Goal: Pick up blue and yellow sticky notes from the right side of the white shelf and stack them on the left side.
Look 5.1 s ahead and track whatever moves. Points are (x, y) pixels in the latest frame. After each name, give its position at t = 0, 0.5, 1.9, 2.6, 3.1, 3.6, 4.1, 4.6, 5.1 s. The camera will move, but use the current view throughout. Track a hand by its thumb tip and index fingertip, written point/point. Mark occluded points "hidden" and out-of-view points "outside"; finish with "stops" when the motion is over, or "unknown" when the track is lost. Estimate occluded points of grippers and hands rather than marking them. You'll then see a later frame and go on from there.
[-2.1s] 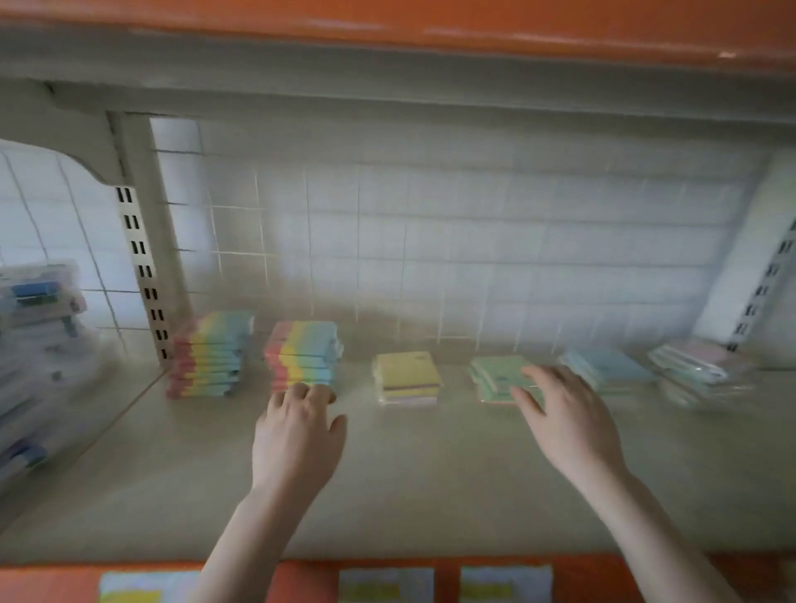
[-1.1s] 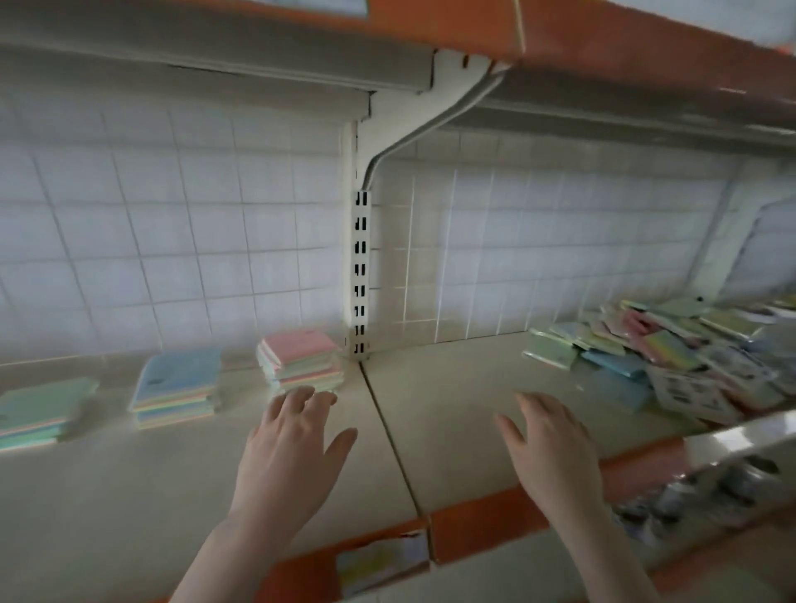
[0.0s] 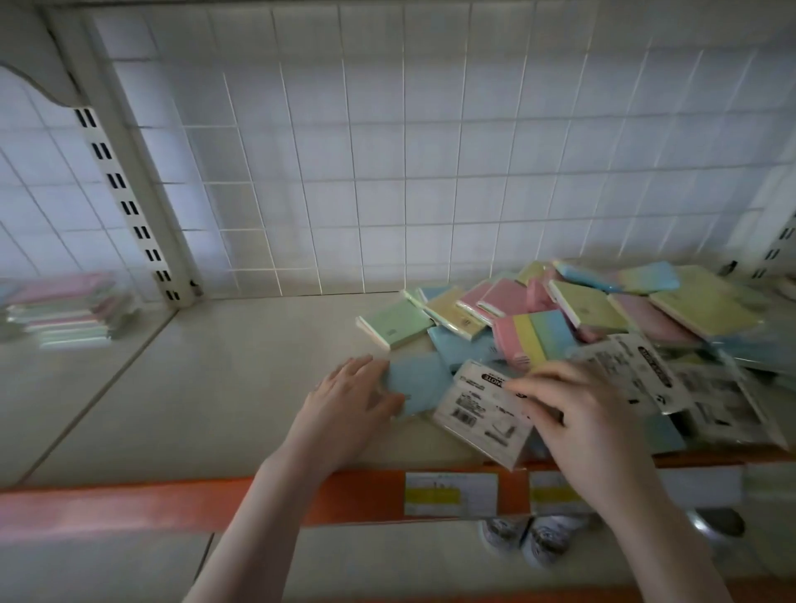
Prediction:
blue sticky note pad: (417, 382) (411, 380) (329, 382) (75, 383) outside outside outside stops
yellow sticky note pad: (488, 413) (489, 414) (483, 377) (228, 356) outside outside outside outside outside
left hand: (403, 388)/(390, 350) (419, 401)/(384, 350) (317, 384)/(309, 369) (64, 368)/(66, 365) outside outside outside outside outside
right hand: (521, 413)/(508, 388) (495, 424)/(512, 375) (486, 379)/(489, 332) (251, 348)/(254, 335) (18, 312)/(11, 303) outside outside outside outside

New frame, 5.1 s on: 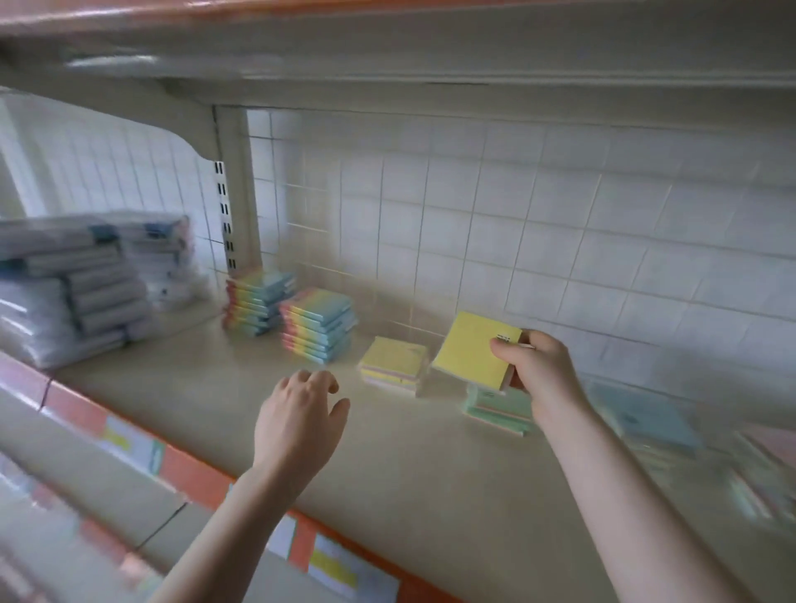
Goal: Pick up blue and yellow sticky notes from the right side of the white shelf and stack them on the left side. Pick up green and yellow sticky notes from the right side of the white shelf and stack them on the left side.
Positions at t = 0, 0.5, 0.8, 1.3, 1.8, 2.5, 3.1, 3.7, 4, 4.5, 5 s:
yellow sticky note pad: (478, 351) (394, 338) (389, 347) stops
left hand: (347, 388)/(335, 377) (303, 403)/(299, 398) (301, 401)/(298, 398) (298, 403)/(296, 398) (474, 451)/(461, 427) outside outside outside outside outside outside
right hand: (489, 343)/(492, 339) (402, 333)/(409, 340) (398, 346)/(414, 355) (435, 336)/(435, 349) (732, 525)/(754, 521) unknown

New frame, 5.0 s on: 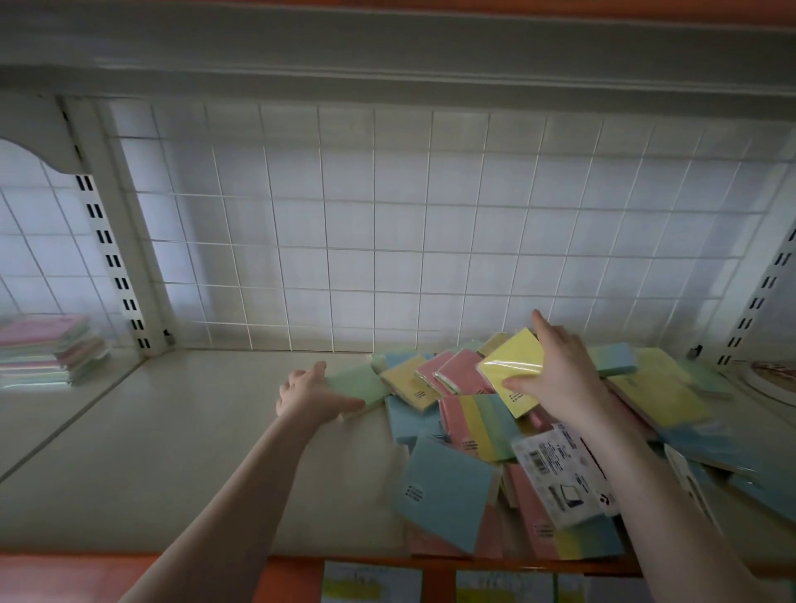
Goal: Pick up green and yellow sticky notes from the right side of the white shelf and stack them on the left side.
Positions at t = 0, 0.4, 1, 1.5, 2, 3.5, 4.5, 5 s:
green sticky note pad: (357, 388) (351, 392) (302, 394) (159, 402) outside outside outside outside
yellow sticky note pad: (519, 370) (515, 369) (509, 354) (362, 369) (112, 364) outside outside outside
left hand: (359, 400)/(320, 362) (350, 410)/(331, 379) (293, 392)/(285, 380) (157, 379)/(154, 381) outside outside outside outside
right hand: (502, 377)/(533, 307) (510, 368)/(520, 314) (516, 351)/(526, 335) (373, 366)/(383, 354) (128, 362)/(139, 355) outside outside outside

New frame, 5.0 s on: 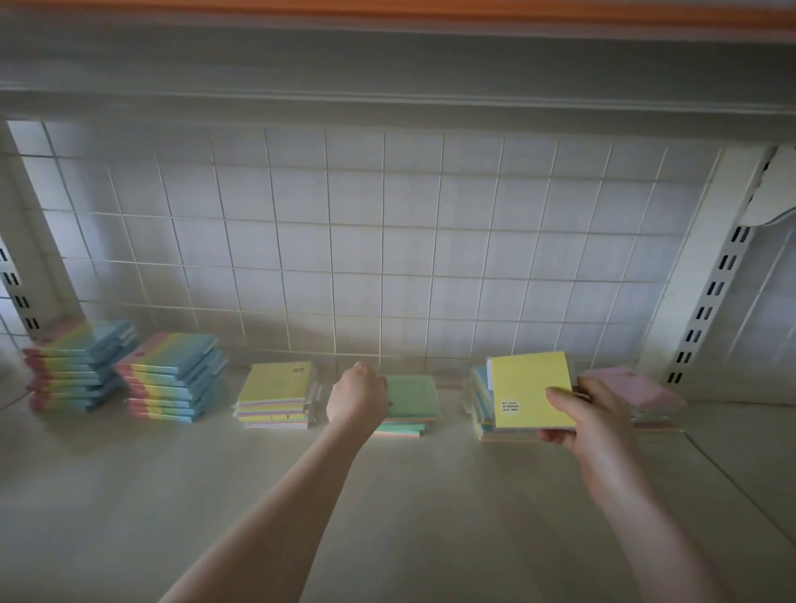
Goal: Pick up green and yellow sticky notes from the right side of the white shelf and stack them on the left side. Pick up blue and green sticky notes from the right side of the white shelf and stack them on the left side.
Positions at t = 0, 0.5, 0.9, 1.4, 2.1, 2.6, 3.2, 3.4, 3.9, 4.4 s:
yellow sticky note pad: (531, 390) (500, 377) (363, 361) (275, 363) (274, 377) stops
left hand: (369, 377)/(364, 385) (353, 347)/(347, 340) (203, 411)/(198, 420) (164, 462)/(168, 463) (176, 460)/(178, 456) (326, 471)/(317, 454) outside outside outside outside
right hand: (544, 392)/(544, 385) (512, 379)/(514, 372) (376, 365)/(376, 360) (286, 366)/(287, 367) (317, 360)/(330, 354) (576, 522)/(586, 504) outside outside outside outside

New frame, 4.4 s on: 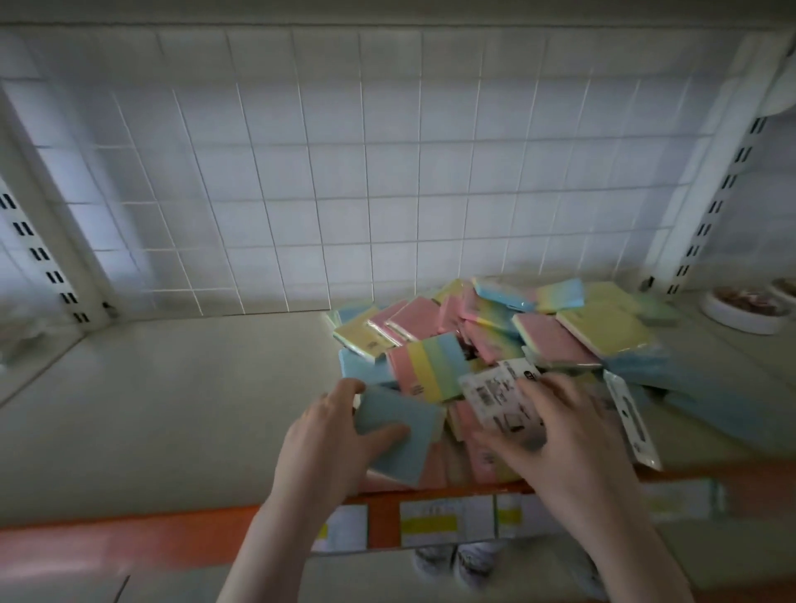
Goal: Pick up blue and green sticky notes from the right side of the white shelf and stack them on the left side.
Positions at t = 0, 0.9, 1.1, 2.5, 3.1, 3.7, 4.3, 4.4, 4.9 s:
blue sticky note pad: (397, 433) (348, 417) (307, 405) outside outside outside outside stops
green sticky note pad: (506, 400) (540, 361) (510, 353) outside outside outside outside outside outside
left hand: (404, 412)/(368, 376) (349, 397)/(330, 394) (306, 381)/(287, 389) outside outside outside outside outside outside
right hand: (475, 431)/(510, 386) (546, 375)/(551, 358) (513, 359)/(519, 357) outside outside outside outside outside outside

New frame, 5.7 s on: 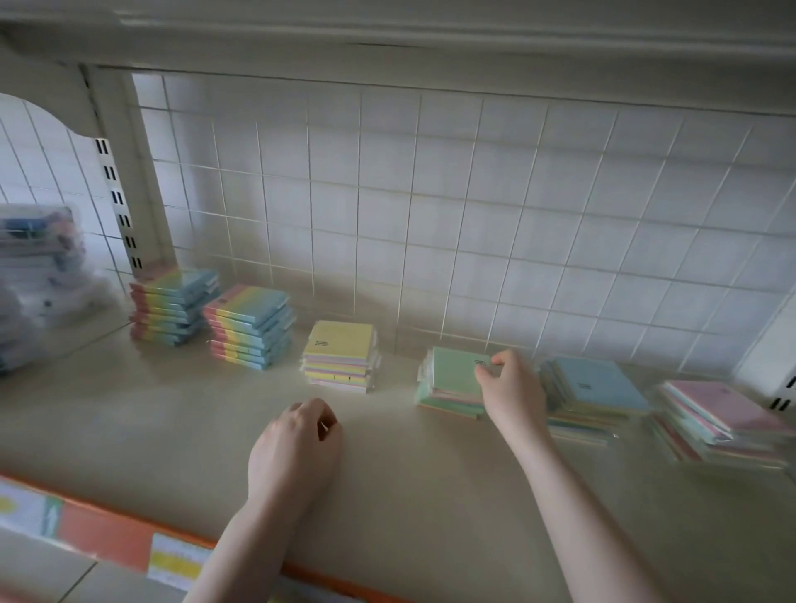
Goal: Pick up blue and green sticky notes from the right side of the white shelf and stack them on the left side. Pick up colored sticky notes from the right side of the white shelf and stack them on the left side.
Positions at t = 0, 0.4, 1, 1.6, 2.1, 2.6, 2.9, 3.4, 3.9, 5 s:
left hand: (331, 412)/(331, 413) (337, 412)/(337, 414) (461, 437)/(441, 424) outside outside outside outside outside outside outside
right hand: (483, 361)/(496, 358) (480, 344)/(498, 358) (726, 530)/(768, 527) outside outside outside outside outside outside outside

